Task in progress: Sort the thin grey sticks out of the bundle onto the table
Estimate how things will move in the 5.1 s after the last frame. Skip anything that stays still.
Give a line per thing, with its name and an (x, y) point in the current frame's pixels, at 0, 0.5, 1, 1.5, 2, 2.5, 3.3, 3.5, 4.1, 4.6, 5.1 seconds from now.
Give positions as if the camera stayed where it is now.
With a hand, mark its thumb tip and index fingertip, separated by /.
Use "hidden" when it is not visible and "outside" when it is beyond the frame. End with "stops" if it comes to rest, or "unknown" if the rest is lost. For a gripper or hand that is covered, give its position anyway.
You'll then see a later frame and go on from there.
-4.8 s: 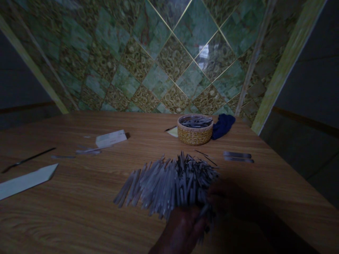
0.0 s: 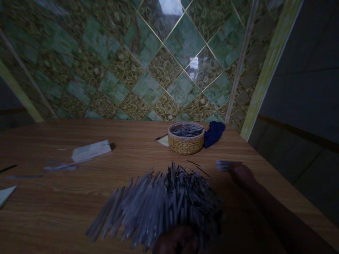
right hand: (232, 170)/(232, 172) (224, 189)/(224, 192) (214, 226)/(209, 229) (212, 229)/(206, 226) (216, 227)/(206, 227) (215, 224)/(209, 226) (214, 230)/(214, 228) (214, 246)/(213, 243) outside/(208, 253) (222, 221)/(216, 223) (212, 228)/(208, 219)

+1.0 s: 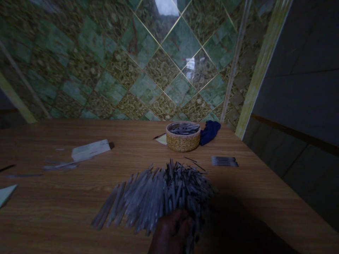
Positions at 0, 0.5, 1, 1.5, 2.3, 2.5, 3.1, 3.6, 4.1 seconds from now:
left hand: (190, 219)/(189, 232) (189, 222)/(191, 232) (190, 223)/(192, 235) (191, 224)/(193, 235) (191, 225)/(193, 237) (195, 229)/(195, 237) (197, 233)/(194, 241) (184, 211)/(183, 217) (182, 212)/(181, 215)
right hand: (209, 212)/(205, 216) (207, 215)/(201, 213) (210, 213)/(202, 213) (209, 210)/(204, 212) (209, 214)/(208, 213) (208, 228)/(207, 226) (203, 238)/(203, 235) (215, 207)/(210, 209) (207, 214)/(204, 207)

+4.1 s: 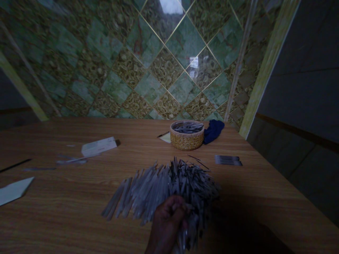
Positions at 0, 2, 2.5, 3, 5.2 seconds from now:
left hand: (186, 206)/(185, 209) (185, 203)/(184, 208) (186, 203)/(184, 207) (184, 199)/(182, 204) (171, 192)/(171, 197)

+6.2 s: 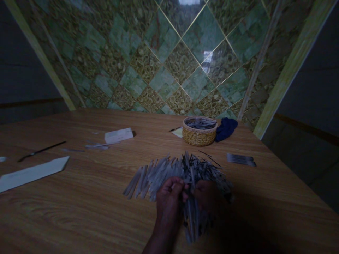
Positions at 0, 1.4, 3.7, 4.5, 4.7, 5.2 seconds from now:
thin grey stick: hidden (214, 179) (203, 177) (213, 182) (213, 184) (215, 188)
left hand: (184, 180)/(183, 183) (201, 193)/(201, 199) (200, 189)/(200, 195) (206, 196)/(204, 203) (206, 199)/(205, 204) (208, 202)/(205, 208)

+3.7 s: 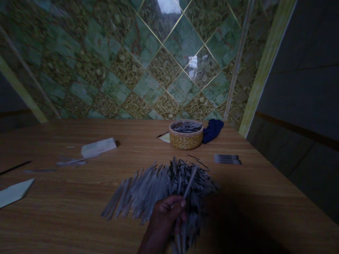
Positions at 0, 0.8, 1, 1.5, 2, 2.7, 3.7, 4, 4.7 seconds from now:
thin grey stick: (189, 186) (198, 189) (199, 191) (201, 196) (202, 196) (199, 191) (203, 197) stops
left hand: (185, 199)/(186, 205) (191, 207)/(191, 213) (192, 209)/(192, 215) (194, 212)/(192, 219) (192, 211)/(191, 217) (191, 209)/(191, 213) (196, 214)/(194, 220) (195, 213)/(194, 222) (192, 214)/(194, 222)
right hand: (204, 207)/(206, 212) (230, 158)/(229, 161) (227, 160)/(226, 163) (227, 164)/(227, 167) (217, 180)/(215, 179) (214, 207)/(212, 199) (222, 191)/(222, 193) (220, 174)/(218, 177) (214, 178)/(213, 183)

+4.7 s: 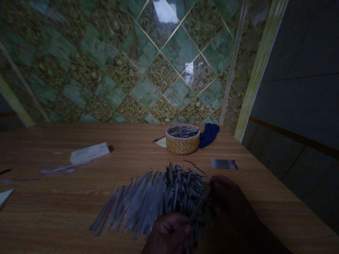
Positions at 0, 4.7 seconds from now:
right hand: (212, 185)/(211, 191) (208, 218)/(206, 220)

